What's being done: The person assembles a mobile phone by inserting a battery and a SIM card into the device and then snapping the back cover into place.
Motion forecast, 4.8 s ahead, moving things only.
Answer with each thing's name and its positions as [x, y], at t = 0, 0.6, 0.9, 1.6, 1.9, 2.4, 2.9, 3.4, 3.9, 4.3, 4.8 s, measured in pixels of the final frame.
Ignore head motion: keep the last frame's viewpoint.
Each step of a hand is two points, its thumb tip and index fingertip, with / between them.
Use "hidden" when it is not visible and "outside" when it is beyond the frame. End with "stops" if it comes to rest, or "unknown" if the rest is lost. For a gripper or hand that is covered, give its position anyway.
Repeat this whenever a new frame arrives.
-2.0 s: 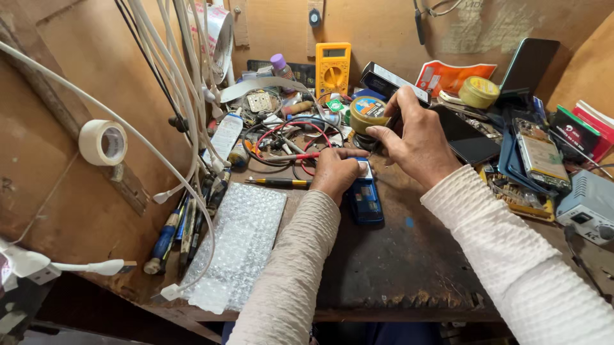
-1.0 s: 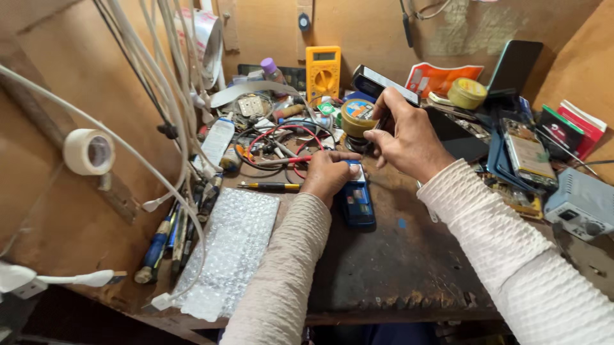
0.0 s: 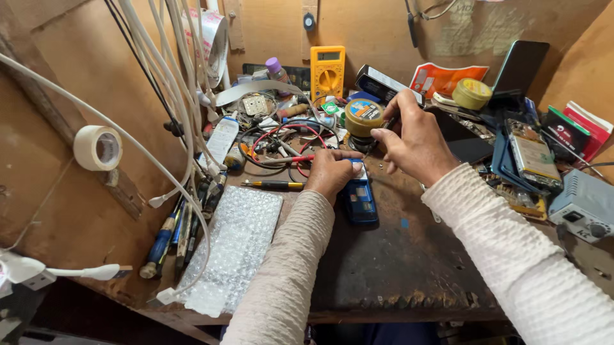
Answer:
black precision screwdriver: [383, 132] [386, 135] [441, 125] [397, 156] [388, 157] [388, 156] [397, 156] [396, 163] [385, 161] [379, 163] [386, 161]
left hand: [359, 167]/[362, 157] [358, 167]/[362, 155] [359, 163]/[356, 152] [352, 183]/[348, 174] [354, 183]/[351, 170] [356, 185]/[354, 170] [353, 185]/[350, 172] [351, 185]/[350, 173] [350, 179]/[347, 169] stops
right hand: [378, 134]/[391, 121] [378, 132]/[396, 121] [440, 115]/[455, 103] [383, 165]/[399, 162] [376, 167]/[396, 166] [376, 165]/[394, 165] [385, 167]/[395, 164] [383, 173]/[394, 164] [368, 165]/[371, 167] [362, 170]/[363, 168] [369, 166]/[371, 171]

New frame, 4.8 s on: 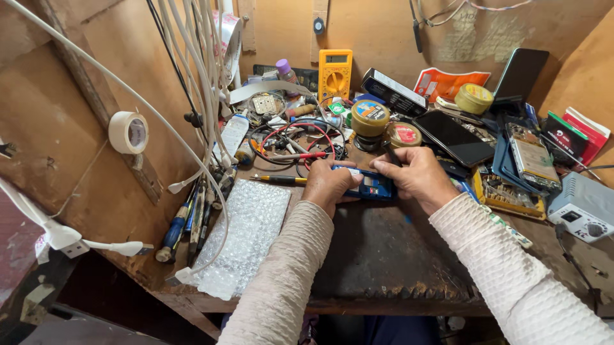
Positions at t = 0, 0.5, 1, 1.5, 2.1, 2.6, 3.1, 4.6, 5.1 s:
black precision screwdriver: [394, 159] [398, 158] [409, 135] [416, 146] [408, 156] [403, 158] [397, 152] [391, 150] [391, 150]
right hand: [378, 163]/[379, 168] [381, 154]/[382, 167] [401, 137]/[389, 144] [421, 134]/[429, 128] [411, 148]/[422, 134] [395, 152]/[418, 147] [385, 153]/[404, 140] [384, 151]/[394, 134] [382, 145]/[401, 133]

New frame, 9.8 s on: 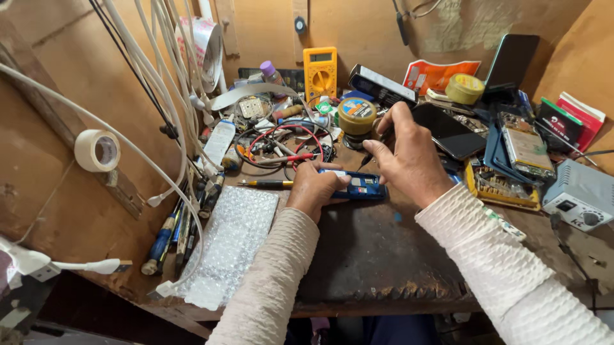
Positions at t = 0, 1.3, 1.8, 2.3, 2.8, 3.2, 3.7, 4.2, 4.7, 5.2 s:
black precision screwdriver: [375, 147] [384, 148] [399, 147] [383, 151] [380, 151] [383, 153] [401, 130] [399, 131] [390, 146] [385, 147]
right hand: [365, 143]/[385, 131] [377, 153]/[386, 148] [382, 150]/[389, 164] [365, 157]/[365, 162] [362, 156]/[363, 158] [361, 159]/[364, 160] [387, 127]/[381, 142] [392, 123]/[398, 122] [390, 135]/[396, 130] [384, 134]/[393, 129]

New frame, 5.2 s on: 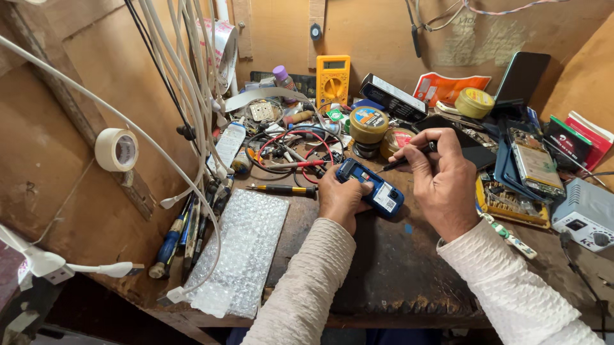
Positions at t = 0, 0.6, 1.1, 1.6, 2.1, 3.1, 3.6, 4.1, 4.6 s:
black precision screwdriver: [406, 158] [398, 151] [397, 150] [395, 150] [398, 150] [401, 150] stops
left hand: [369, 185]/[355, 165] [369, 184]/[355, 163] [371, 184]/[356, 164] [370, 186]/[359, 166] [371, 187]/[357, 164] [371, 186]/[360, 160] [371, 189]/[361, 161] [373, 189]/[364, 161] [374, 188]/[367, 160]
right hand: [405, 146]/[415, 141] [387, 154]/[400, 138] [388, 152]/[400, 132] [382, 147]/[401, 127] [390, 150]/[399, 127] [393, 154]/[405, 135] stops

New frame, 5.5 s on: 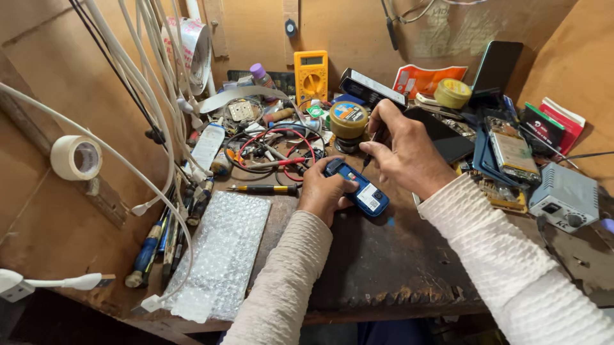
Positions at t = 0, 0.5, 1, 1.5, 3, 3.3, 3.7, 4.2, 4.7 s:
blue mobile phone: [357, 188] [356, 188] [358, 187] [355, 196] [352, 204] stops
black precision screwdriver: [373, 147] [374, 146] [379, 148] [421, 133] [391, 158] [381, 164] [382, 163] [384, 160] [370, 156]
left hand: [355, 186]/[345, 158] [355, 186]/[345, 158] [354, 185]/[346, 159] [347, 171]/[347, 173] [357, 188]/[352, 184] [353, 182]/[355, 180] stops
right hand: [367, 148]/[379, 136] [363, 146]/[377, 135] [369, 143]/[387, 134] [408, 136]/[410, 137] [377, 166]/[381, 162] [366, 176]/[379, 171] [371, 171]/[386, 171] [370, 160]/[383, 164] [356, 164]/[355, 168]

